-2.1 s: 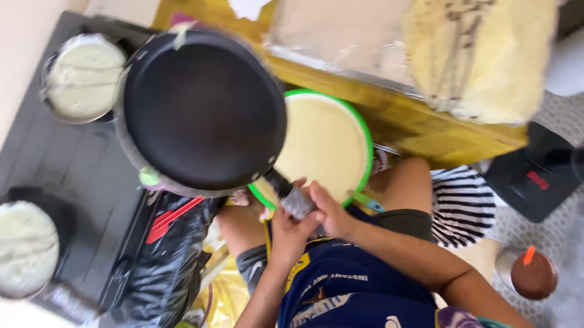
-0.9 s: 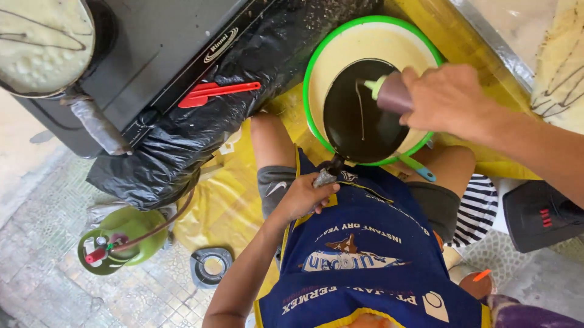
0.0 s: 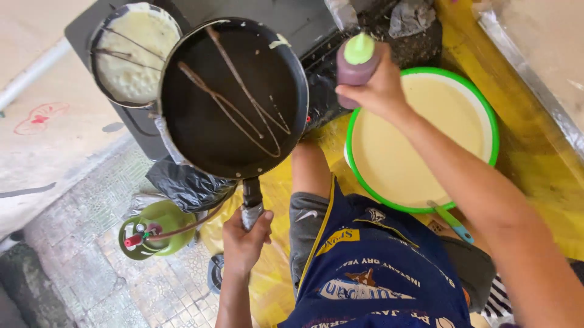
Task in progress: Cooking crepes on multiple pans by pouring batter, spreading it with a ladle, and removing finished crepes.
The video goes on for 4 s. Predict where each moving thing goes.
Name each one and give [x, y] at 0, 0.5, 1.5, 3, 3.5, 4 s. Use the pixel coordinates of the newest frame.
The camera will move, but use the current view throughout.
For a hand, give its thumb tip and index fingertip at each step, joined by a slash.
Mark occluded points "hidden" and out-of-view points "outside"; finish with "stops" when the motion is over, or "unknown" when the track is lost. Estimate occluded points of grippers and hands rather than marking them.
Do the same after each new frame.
black frying pan with taped handle: [234, 98] [356, 117] [418, 141] [413, 110] [436, 85] [449, 158]
chocolate squeeze bottle with green cap: [357, 69] [328, 64] stops
ladle with green handle: [445, 217] [445, 217] [439, 206] [529, 123] [521, 163] [506, 165]
left hand: [268, 212]/[263, 222] [328, 221]/[315, 235] [371, 206]/[353, 217] [365, 156]/[365, 177] [396, 172]/[393, 185] [407, 186]/[389, 199]
right hand: [337, 92]/[368, 47] [429, 103]/[429, 86] [436, 214]/[438, 204] [558, 193]/[559, 159] [558, 238]/[557, 200] [514, 218]/[526, 194]

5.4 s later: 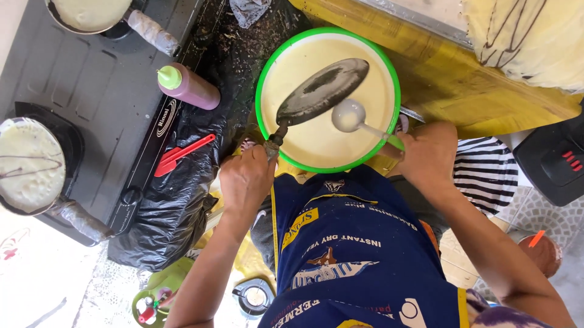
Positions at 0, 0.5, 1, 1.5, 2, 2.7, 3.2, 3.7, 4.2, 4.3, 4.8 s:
black frying pan with taped handle: [323, 91] [324, 98] [325, 97] [323, 106] [63, 138] [36, 169] stops
black frying pan with taped handle: [29, 166] [29, 166] [29, 166] [28, 164] outside [422, 68] [537, 5] outside [136, 164] [136, 188] [210, 158]
chocolate squeeze bottle with green cap: [190, 87] [190, 87] [190, 87] [190, 87] [190, 87] [190, 87] [190, 87] [190, 87] [190, 87] [190, 87] [255, 121]
ladle with green handle: [372, 130] [376, 147] [353, 156] [384, 160] stops
crepe with chocolate stripes: [29, 166] [29, 166] [29, 166] [30, 164] [21, 97] [415, 69] [482, 38] [537, 12] stops
left hand: [279, 157]/[258, 165] [280, 150]/[262, 166] [292, 157]/[288, 162] [252, 161]/[251, 163] [120, 197]/[142, 203] [92, 238]/[114, 250] [225, 200]/[244, 211] [302, 173]/[308, 169] [228, 225]/[237, 222] [216, 243]/[221, 250] [248, 231]/[247, 244]
right hand: [403, 153]/[399, 136] [393, 161]/[389, 147] [334, 168]/[339, 152] [73, 206]/[93, 220] [105, 181]/[101, 179] [456, 177]/[427, 152] [542, 113]/[573, 74] [456, 83]/[475, 78] [249, 145]/[251, 173] [223, 124]/[235, 84] [255, 152]/[242, 98]

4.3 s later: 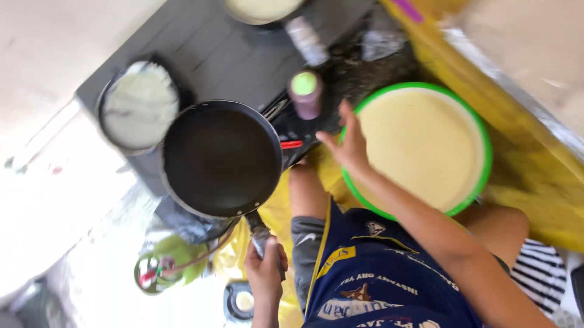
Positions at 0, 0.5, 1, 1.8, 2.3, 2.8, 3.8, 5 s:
black frying pan with taped handle: [222, 159] [293, 159] [396, 172] [213, 160] [337, 155] [381, 151] [388, 121] [451, 167]
chocolate squeeze bottle with green cap: [306, 95] [364, 145] [459, 221] [319, 103] [302, 99] stops
ladle with green handle: [452, 225] [452, 225] [452, 225] hidden hidden [489, 173] [485, 139] [492, 171]
left hand: [273, 239]/[275, 248] [302, 240]/[295, 252] [370, 238]/[356, 248] [264, 253]/[260, 256] [321, 246]/[307, 249] [347, 209]/[329, 225] [359, 169]/[352, 188] [406, 210]/[388, 220]
right hand: [319, 133]/[345, 102] [349, 172]/[357, 119] [433, 238]/[439, 198] [306, 126]/[325, 88] [419, 212]/[436, 196] [527, 192]/[524, 197] [528, 191]/[535, 167] [517, 220]/[522, 203]

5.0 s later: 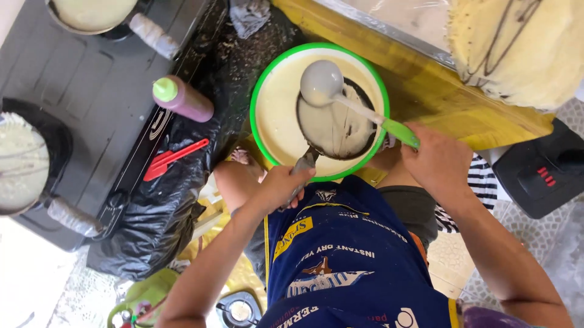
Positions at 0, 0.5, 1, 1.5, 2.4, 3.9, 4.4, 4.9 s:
black frying pan with taped handle: [337, 118] [350, 108] [348, 102] [332, 90] [332, 99] outside outside outside
black frying pan with taped handle: [91, 9] [91, 9] [91, 9] [91, 9] [91, 9] outside [378, 17] [581, 37]
ladle with green handle: [360, 109] [402, 88] [415, 87] [409, 104] [379, 139] [379, 167] stops
crepe with chocolate stripes: [91, 9] [91, 9] [91, 9] [91, 9] [91, 9] outside [375, 13] hidden
left hand: [311, 172]/[302, 187] [318, 186]/[310, 197] [313, 184]/[307, 195] [302, 178]/[300, 190] [273, 168]/[253, 182] [235, 82]/[247, 96] [157, 25]/[178, 34] [291, 134]/[309, 145]
right hand: [405, 144]/[407, 128] [459, 159]/[457, 115] [476, 150]/[475, 118] [478, 162]/[472, 138] [403, 154]/[397, 148] outside [438, 118]/[412, 116] [515, 148]/[539, 131]

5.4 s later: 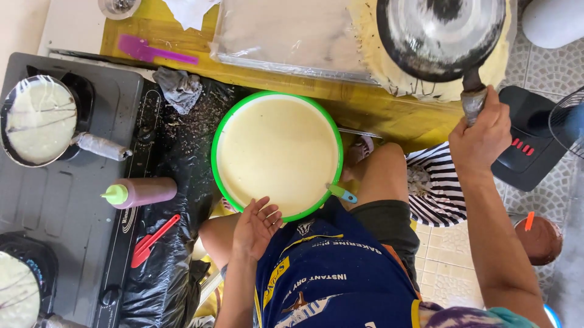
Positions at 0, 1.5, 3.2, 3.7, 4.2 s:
black frying pan with taped handle: [442, 27] [234, 202] hidden hidden [181, 193]
chocolate squeeze bottle with green cap: [142, 191] [272, 191] hidden hidden hidden
crepe with chocolate stripes: hidden [320, 112] [433, 44] [445, 38] [405, 72]
left hand: [252, 200]/[268, 200] [260, 261]/[263, 272] unknown
right hand: [469, 119]/[492, 89] [275, 215]/[270, 177] [488, 18]/[492, 11] [461, 21]/[480, 19] unknown

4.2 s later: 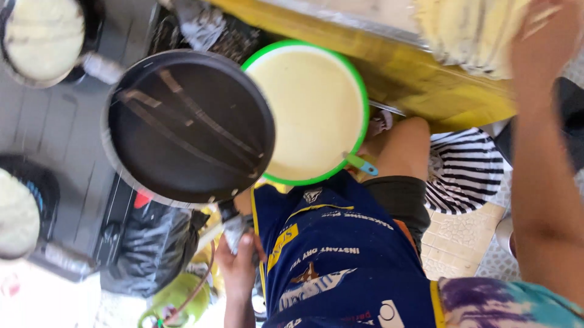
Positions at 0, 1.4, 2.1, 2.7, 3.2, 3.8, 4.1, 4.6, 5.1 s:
black frying pan with taped handle: [190, 128] [253, 100] [238, 90] [292, 122] [310, 106] [267, 106] [281, 114] [273, 119] [260, 125]
ladle with green handle: [358, 162] [300, 111] [262, 115] [313, 110] [337, 102] [363, 125] [345, 147] [344, 160] [279, 190]
left hand: [247, 233]/[255, 244] [240, 157]/[246, 176] [268, 176]/[278, 182] [276, 164]/[274, 186] [291, 193]/[288, 201] [247, 178]/[227, 188] [236, 183]/[212, 188] [234, 182]/[225, 190] [229, 205]/[221, 197]

